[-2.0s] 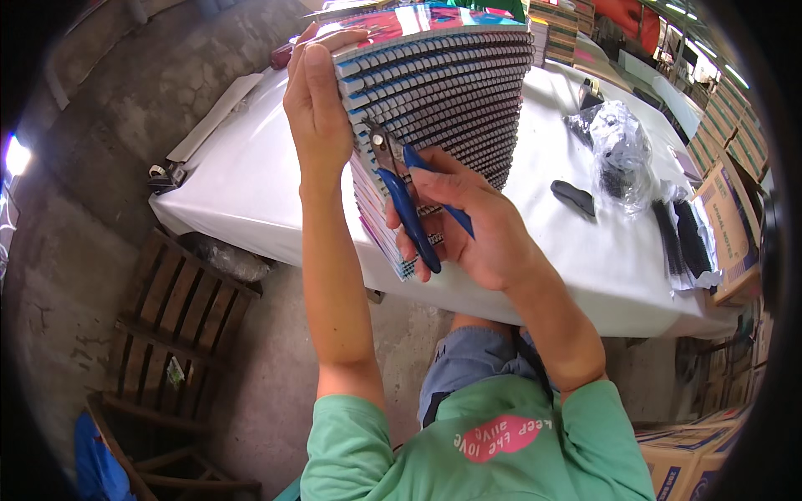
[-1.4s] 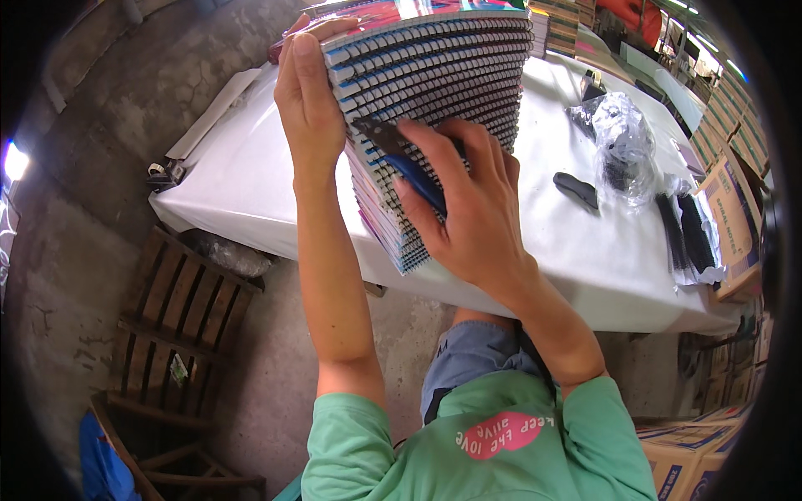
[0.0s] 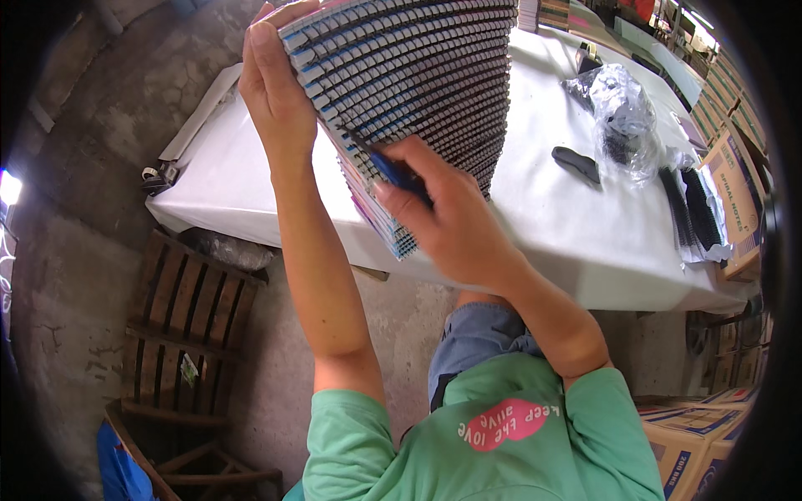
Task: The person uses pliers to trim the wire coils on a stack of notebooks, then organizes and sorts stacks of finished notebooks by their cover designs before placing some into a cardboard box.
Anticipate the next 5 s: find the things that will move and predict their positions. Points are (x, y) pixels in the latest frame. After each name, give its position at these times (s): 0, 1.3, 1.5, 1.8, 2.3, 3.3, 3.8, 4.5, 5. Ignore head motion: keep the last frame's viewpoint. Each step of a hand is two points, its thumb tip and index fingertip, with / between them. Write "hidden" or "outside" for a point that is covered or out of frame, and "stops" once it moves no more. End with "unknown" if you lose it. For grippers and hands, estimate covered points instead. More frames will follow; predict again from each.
blue-handled cutting pliers: (388, 165) (397, 180) (392, 201) (397, 187) (397, 208) (400, 198) (407, 202) (393, 228) (402, 204)
stack of pink and blue Glam Girl spiral notebooks: (401, 56) (397, 67) (398, 71) (397, 72) (396, 76) (395, 79) (393, 78) (393, 84) (390, 89)
left hand: (253, 34)/(306, 8) (247, 31)/(293, 5) (245, 32)/(291, 4) (246, 32)/(293, 7) (245, 31)/(290, 5) (237, 34)/(288, 7) (233, 39)/(287, 7) (235, 36)/(285, 7) (229, 35)/(271, 14)
right hand: (381, 193)/(378, 153) (392, 204)/(398, 155) (392, 215)/(396, 170) (403, 210)/(410, 159) (394, 221)/(390, 198) (401, 218)/(405, 171) (404, 223)/(413, 180) (392, 235)/(388, 211) (404, 223)/(409, 181)

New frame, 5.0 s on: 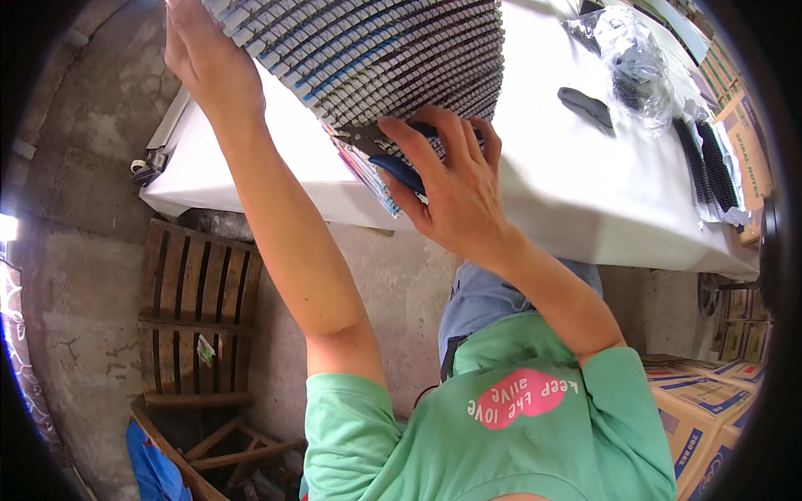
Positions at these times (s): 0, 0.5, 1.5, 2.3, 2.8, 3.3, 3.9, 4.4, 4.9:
blue-handled cutting pliers: (386, 155) (392, 169) (386, 178) (390, 176) (412, 175) (407, 180) (410, 185) (420, 186) (419, 200)
stack of pink and blue Glam Girl spiral notebooks: (357, 28) (355, 32) (355, 45) (354, 56) (357, 62) (357, 67) (353, 66) (351, 69) (349, 72)
right hand: (391, 178)/(390, 128) (396, 191)/(399, 144) (384, 198)/(387, 162) (395, 200)/(397, 159) (417, 200)/(420, 150) (406, 194)/(403, 176) (414, 207)/(412, 166) (423, 208)/(428, 162) (414, 222)/(414, 190)

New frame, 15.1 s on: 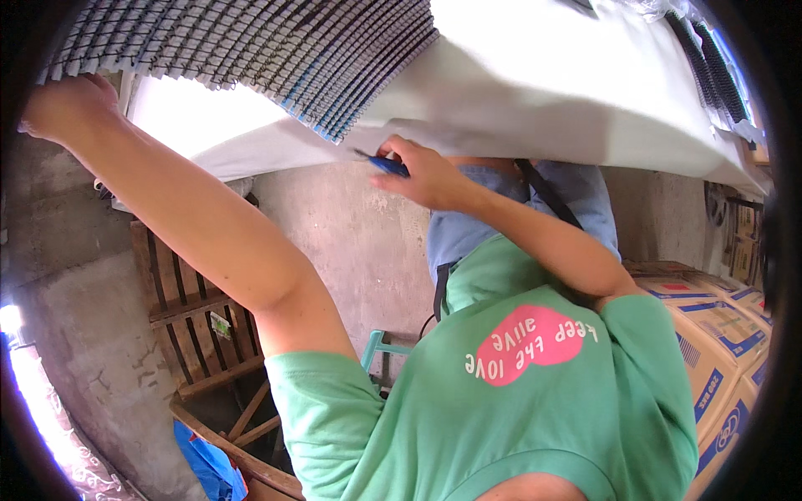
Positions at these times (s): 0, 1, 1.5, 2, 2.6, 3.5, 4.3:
blue-handled cutting pliers: (386, 164) (511, 10) hidden hidden hidden hidden hidden
stack of pink and blue Glam Girl spiral notebooks: (219, 35) hidden outside outside hidden hidden hidden
right hand: (376, 181)/(382, 161) outside unknown

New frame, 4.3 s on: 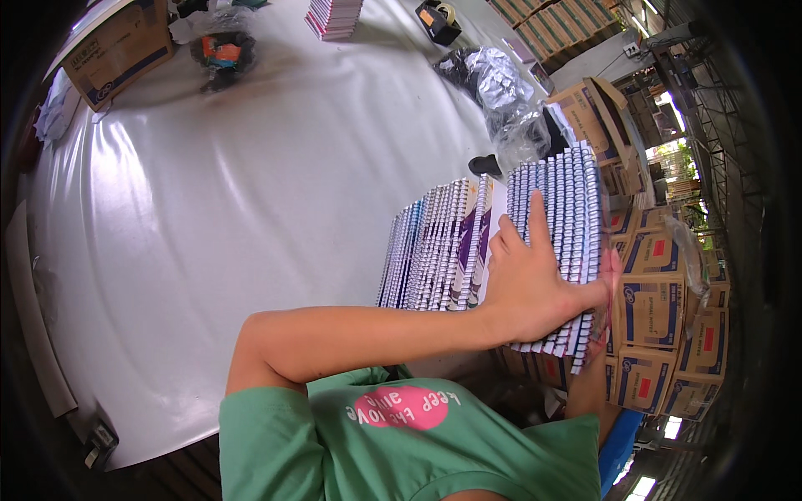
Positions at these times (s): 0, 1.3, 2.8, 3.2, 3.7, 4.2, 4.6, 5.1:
stack of pink and blue Glam Girl spiral notebooks: (555, 250) (130, 311) (202, 325) (186, 313) (68, 234) (72, 230) (68, 234) (61, 230)
left hand: (591, 287)/(518, 197) (148, 391)/(59, 336) (168, 384)/(98, 321) (146, 383)/(92, 307) (36, 239)/(55, 228) (25, 238)/(50, 241) (45, 245)/(56, 239) (98, 206)/(84, 177)
right hand: (613, 246)/(586, 232) (158, 327)/(157, 205) (243, 338)/(227, 297) (212, 330)/(193, 294) (66, 220)/(70, 220) (57, 174)/(71, 175) (44, 269)/(54, 273) (100, 407)/(102, 360)

